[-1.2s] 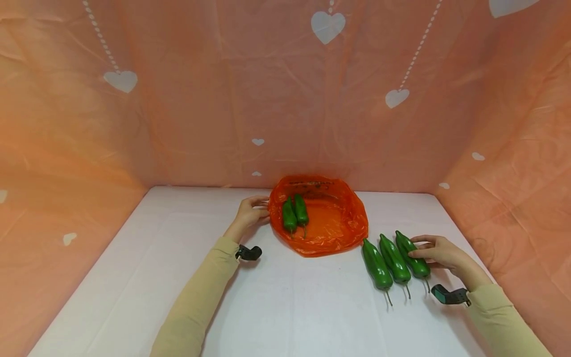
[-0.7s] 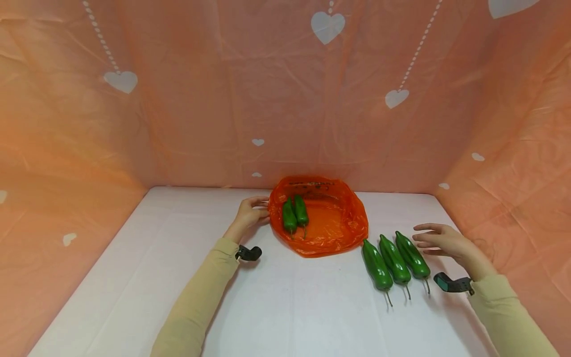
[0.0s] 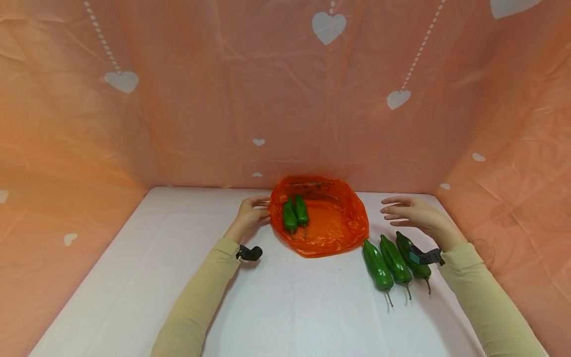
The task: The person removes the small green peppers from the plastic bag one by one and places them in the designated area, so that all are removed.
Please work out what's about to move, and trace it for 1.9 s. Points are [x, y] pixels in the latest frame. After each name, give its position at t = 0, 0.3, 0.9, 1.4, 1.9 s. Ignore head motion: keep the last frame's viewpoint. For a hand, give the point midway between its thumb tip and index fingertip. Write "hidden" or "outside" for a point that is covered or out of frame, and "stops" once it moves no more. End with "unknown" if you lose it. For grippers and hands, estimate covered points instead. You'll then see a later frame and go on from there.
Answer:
right hand: [381, 207] [360, 202] [325, 200] [314, 198] [305, 201]

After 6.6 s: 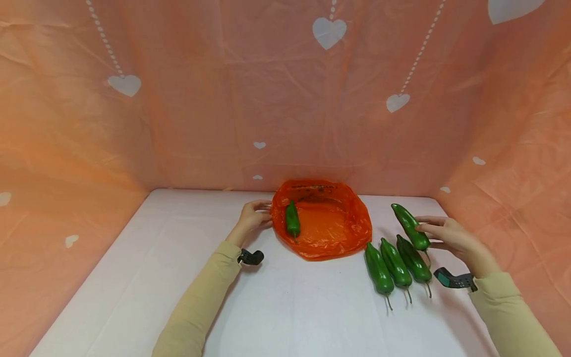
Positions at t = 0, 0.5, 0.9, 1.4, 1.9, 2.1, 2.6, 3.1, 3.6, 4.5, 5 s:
small green pepper: [410, 227] [431, 244] [429, 251] stops
right hand: [411, 225] [430, 243] [432, 248] [427, 249] [427, 250] [430, 249] [433, 249] [434, 248] [428, 228] [358, 205] [325, 208]

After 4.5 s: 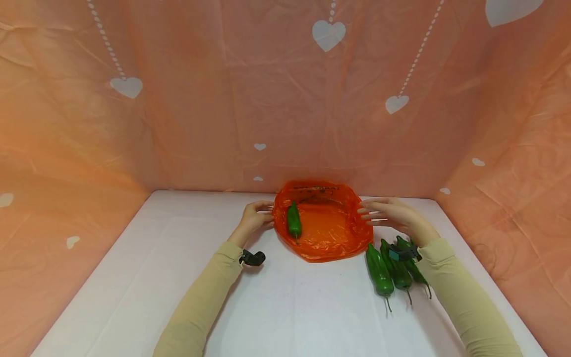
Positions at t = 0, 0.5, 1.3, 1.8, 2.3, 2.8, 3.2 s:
right hand: [360, 205] [326, 210] [297, 216] [292, 219] stops

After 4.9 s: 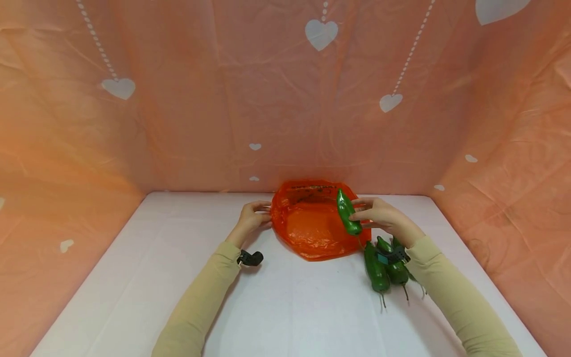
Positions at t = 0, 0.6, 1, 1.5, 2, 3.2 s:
small green pepper: [348, 213] [388, 213] [421, 215] [434, 227] [431, 234] [434, 242]
right hand: [346, 211] [386, 212] [420, 216] [432, 228] [430, 235] [437, 238]

